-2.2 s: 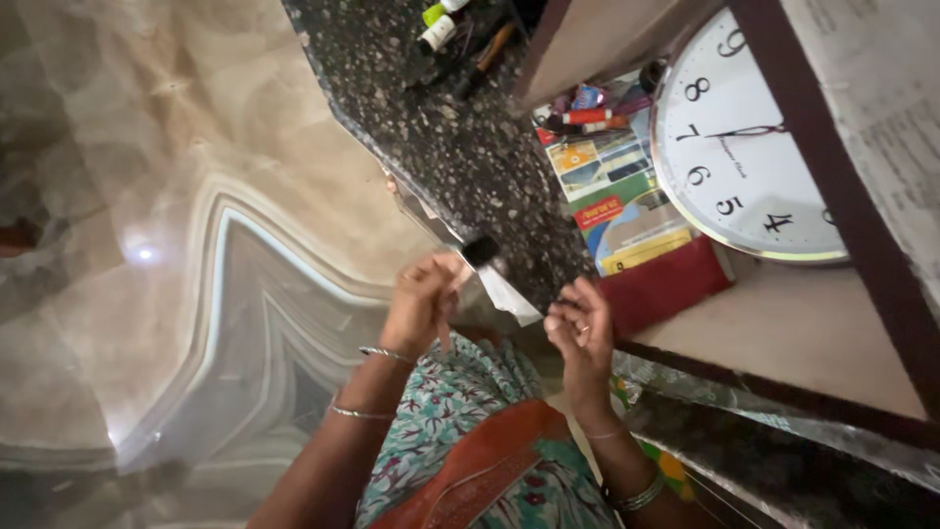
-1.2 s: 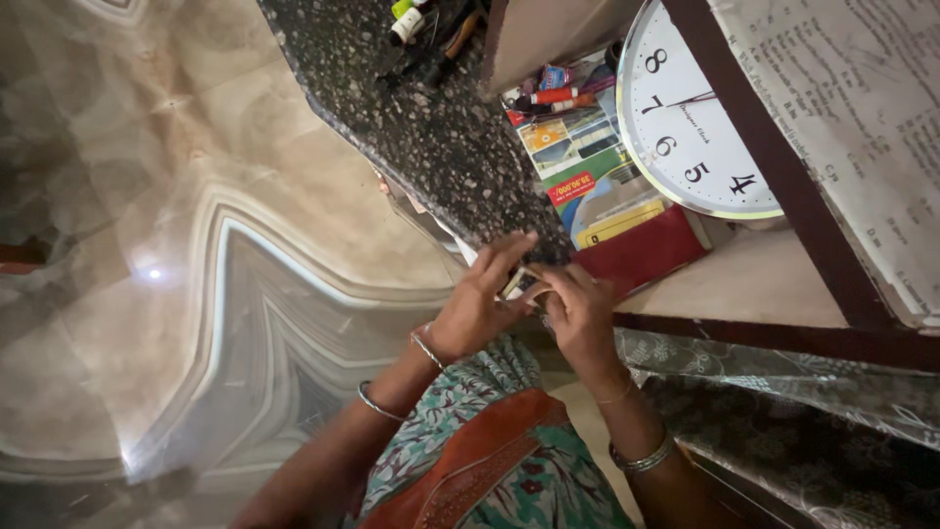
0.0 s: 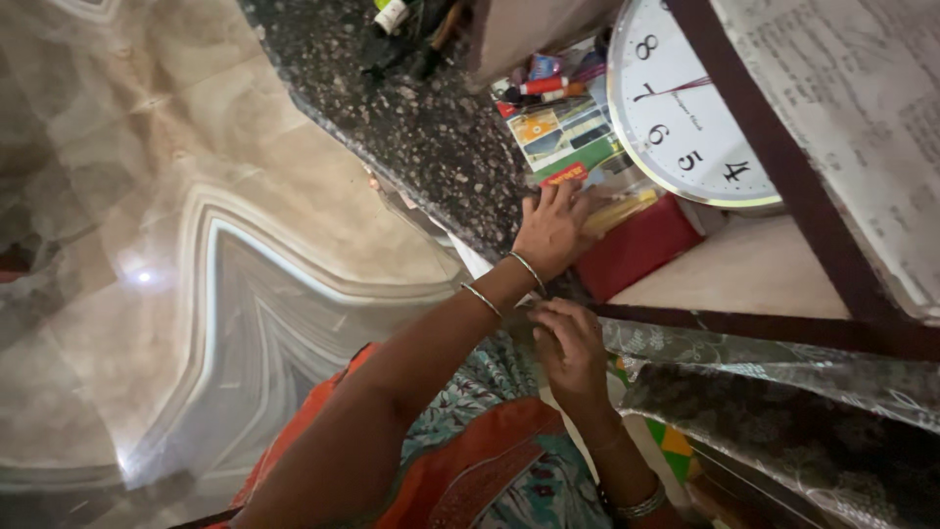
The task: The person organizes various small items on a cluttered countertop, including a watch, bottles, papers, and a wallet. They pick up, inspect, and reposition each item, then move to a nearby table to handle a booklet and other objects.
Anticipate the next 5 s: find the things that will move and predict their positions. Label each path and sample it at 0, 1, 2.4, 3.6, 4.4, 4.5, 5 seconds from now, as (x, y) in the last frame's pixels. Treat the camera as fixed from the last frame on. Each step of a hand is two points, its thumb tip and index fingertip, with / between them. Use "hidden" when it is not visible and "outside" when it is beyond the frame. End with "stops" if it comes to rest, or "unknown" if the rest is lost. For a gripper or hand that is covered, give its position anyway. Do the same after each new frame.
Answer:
brush with orange-brown handle: (441, 35) (441, 35) hidden (421, 98) (609, 304) (602, 306) (591, 309)
small black clip: (378, 63) (357, 64) (603, 274) hidden hidden hidden hidden
left hand: (598, 238)/(593, 192) (366, 68)/(351, 61) (609, 280)/(609, 273) (405, 156)/(401, 153) (550, 308)/(558, 294) (575, 286)/(579, 274) (620, 279)/(613, 253)
right hand: (538, 330)/(536, 315) (520, 290)/(516, 275) (529, 373)/(525, 353) (511, 322)/(507, 309) (565, 322)/(563, 311) (555, 336)/(553, 326) (546, 343)/(547, 336)

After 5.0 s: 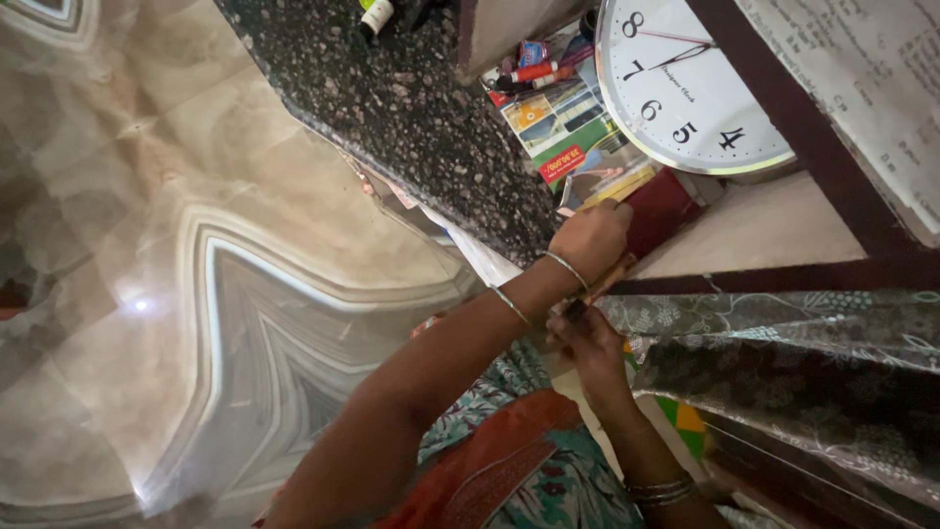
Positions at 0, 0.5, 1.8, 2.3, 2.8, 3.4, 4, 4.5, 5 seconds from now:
brush with orange-brown handle: (602, 284) (633, 243) (658, 237) stops
small white bottle with black cap: (374, 18) (374, 18) (374, 18) (374, 18) (400, 108) (461, 231) (574, 123) (561, 87) (565, 18)
left hand: (629, 251)/(621, 226) (616, 220)/(615, 208) (524, 232)/(515, 229) (374, 37)/(344, 11) (392, 123)/(379, 112) (465, 235)/(448, 208) (439, 186)/(429, 164) (401, 123)/(394, 106) (376, 10)/outside
right hand: (561, 320)/(561, 314) (593, 276)/(600, 271) (568, 296)/(561, 287) (556, 276)/(550, 267) (523, 267)/(517, 260) (468, 240)/(456, 203) (567, 131)/(576, 103) (555, 85)/(561, 58) (559, 18)/outside

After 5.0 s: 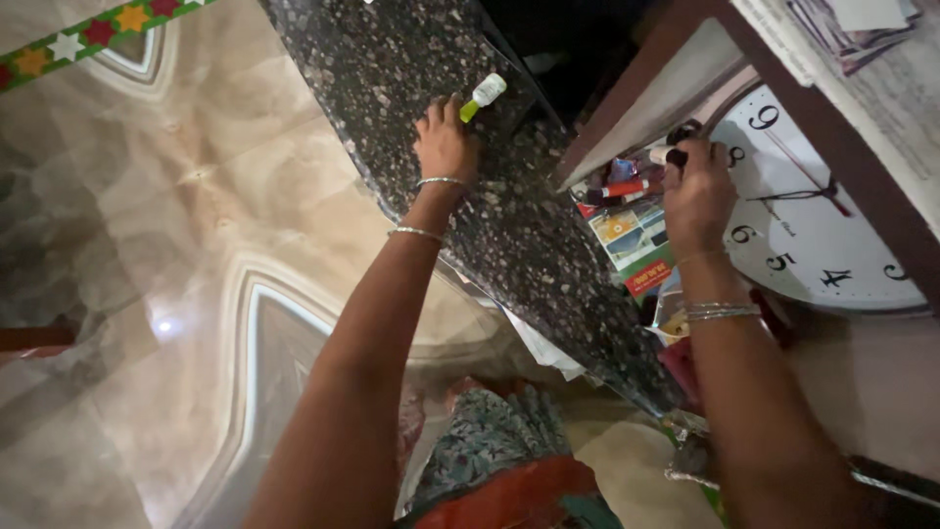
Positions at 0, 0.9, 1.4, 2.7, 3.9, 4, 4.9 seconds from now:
small bottle with lime-green cap: (483, 96) (469, 145) (586, 273) (682, 220) (656, 187) (656, 187) (665, 179)
left hand: (477, 131)/(458, 96) (457, 154)/(448, 148) (584, 289)/(577, 263) (595, 348)/(575, 283) stops
right hand: (670, 166)/(683, 146) (658, 164)/(654, 154) (594, 282)/(583, 257) (675, 219)/(685, 206) (624, 236)/(638, 226) (622, 228)/(636, 220) (647, 195)/(669, 182)

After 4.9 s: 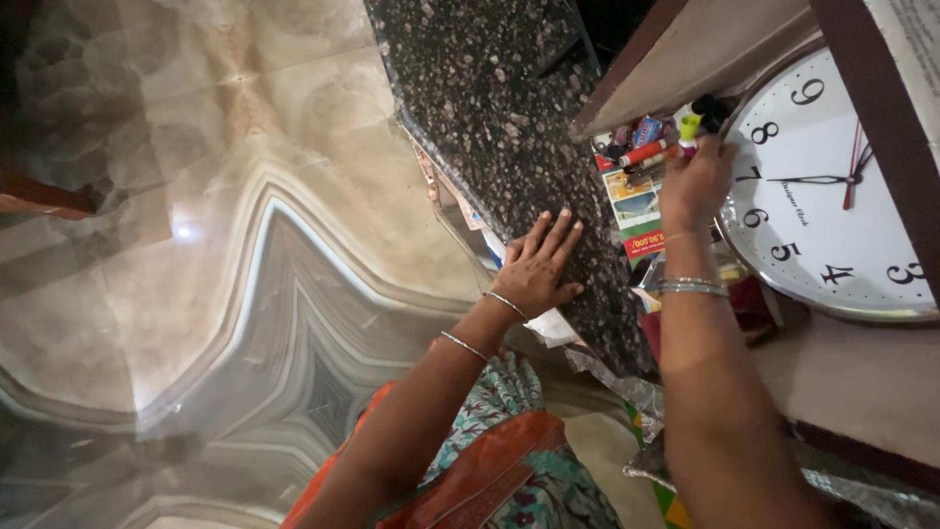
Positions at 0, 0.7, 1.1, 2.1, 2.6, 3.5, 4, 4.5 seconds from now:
small bottle with lime-green cap: (689, 135) (702, 152) (705, 157) (705, 157) (705, 157) (705, 157) hidden hidden
left hand: (580, 292)/(577, 223) (579, 293)/(579, 225) (580, 295)/(579, 230) (648, 323)/(661, 289) (637, 388)/(626, 387) outside outside outside
right hand: (668, 155)/(693, 144) (675, 165)/(697, 167) (598, 265)/(603, 253) (660, 435)/(665, 419) (662, 435)/(669, 421) outside outside outside

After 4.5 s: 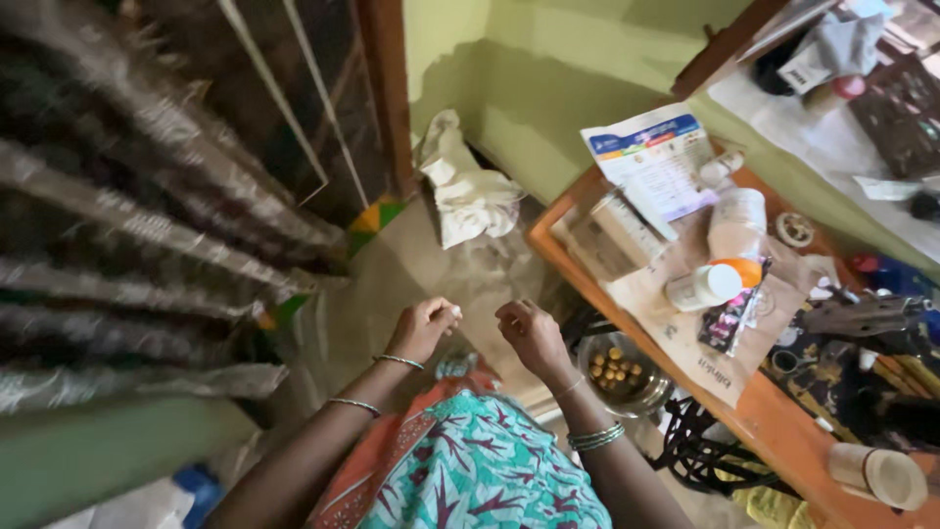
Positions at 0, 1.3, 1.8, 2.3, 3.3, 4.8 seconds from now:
wooden sewing machine table: (786, 353) (786, 353) (778, 332) (761, 325) (770, 314) (744, 317)
left hand: (454, 311)/(457, 318) (501, 183)/(502, 190) (558, 200)/(565, 194) (584, 182)/(582, 189) (582, 191)/(579, 197) (541, 294)/(541, 301)
right hand: (502, 324)/(501, 316) (539, 235)/(533, 239) (547, 232)/(543, 233) (549, 215)/(541, 222) (558, 211)/(545, 215) (564, 336)/(560, 334)

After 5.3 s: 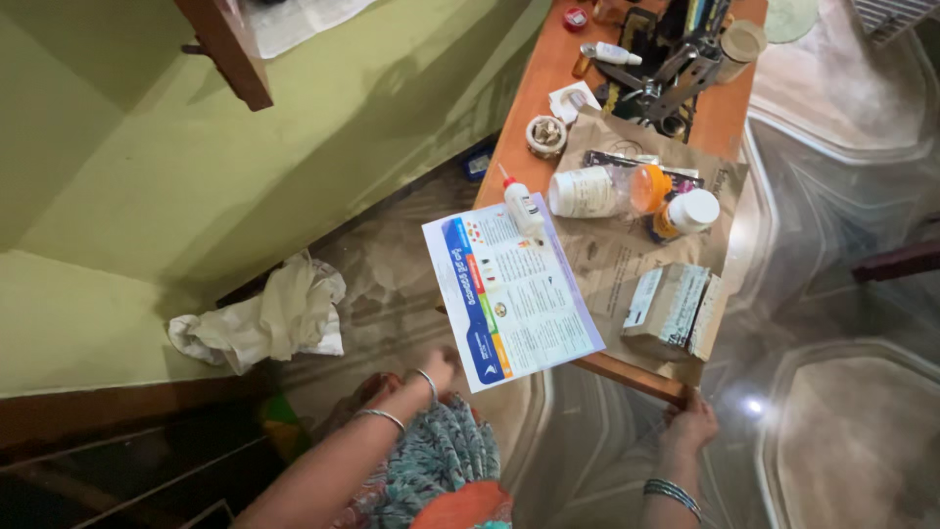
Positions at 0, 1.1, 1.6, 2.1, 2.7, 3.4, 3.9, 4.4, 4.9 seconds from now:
wooden sewing machine table: (632, 154) (660, 145) (656, 138) stops
small white glue bottle with red nozzle: (521, 206) (521, 206) (521, 206) (565, 219) (595, 280) (654, 261) (686, 244) (688, 218) (688, 218)
clear bottle with orange lid: (607, 191) (607, 191) (607, 191) (607, 191) (607, 191) (607, 191) (607, 191) (607, 191) (657, 193)
left hand: (457, 362)/(457, 354) (517, 333)/(512, 347) (536, 335)/(515, 345) (485, 374)/(488, 364) (350, 312)/(357, 315) (418, 258)/(423, 265) (458, 244)/(462, 254) (479, 243)/(480, 251) (539, 240)/(539, 250)
right hand: (697, 378)/(691, 383) (772, 359)/(759, 361) (772, 376)/(791, 371) (567, 250)/(585, 219) (579, 295)/(621, 292) (639, 275)/(671, 278) (652, 270)/(695, 277) (628, 250)/(646, 261) (631, 240)/(646, 242)

